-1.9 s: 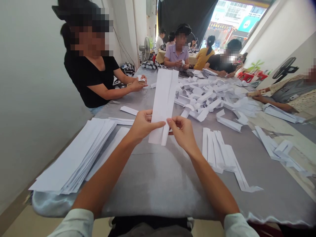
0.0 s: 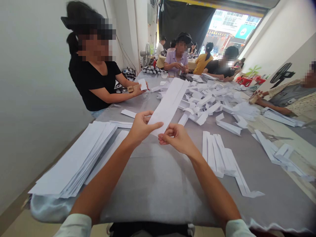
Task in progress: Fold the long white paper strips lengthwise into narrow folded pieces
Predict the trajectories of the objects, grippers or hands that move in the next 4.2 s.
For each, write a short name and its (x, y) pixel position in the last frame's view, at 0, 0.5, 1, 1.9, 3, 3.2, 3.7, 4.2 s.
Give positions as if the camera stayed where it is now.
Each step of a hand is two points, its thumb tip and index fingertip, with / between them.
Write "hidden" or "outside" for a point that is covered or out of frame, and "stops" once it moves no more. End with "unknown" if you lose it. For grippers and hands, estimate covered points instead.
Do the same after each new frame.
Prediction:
long white paper strip: (168, 107) (188, 106) (174, 141) (159, 139) (153, 133) (146, 130) (147, 134) (165, 152)
left hand: (166, 124)/(162, 118) (164, 119)/(163, 117) (157, 109)/(155, 107) (158, 112)/(154, 104) (147, 109)/(148, 102) (137, 104)/(136, 98) (142, 105)/(138, 102) (171, 121)/(169, 116)
right hand: (156, 136)/(162, 135) (169, 121)/(169, 122) unknown

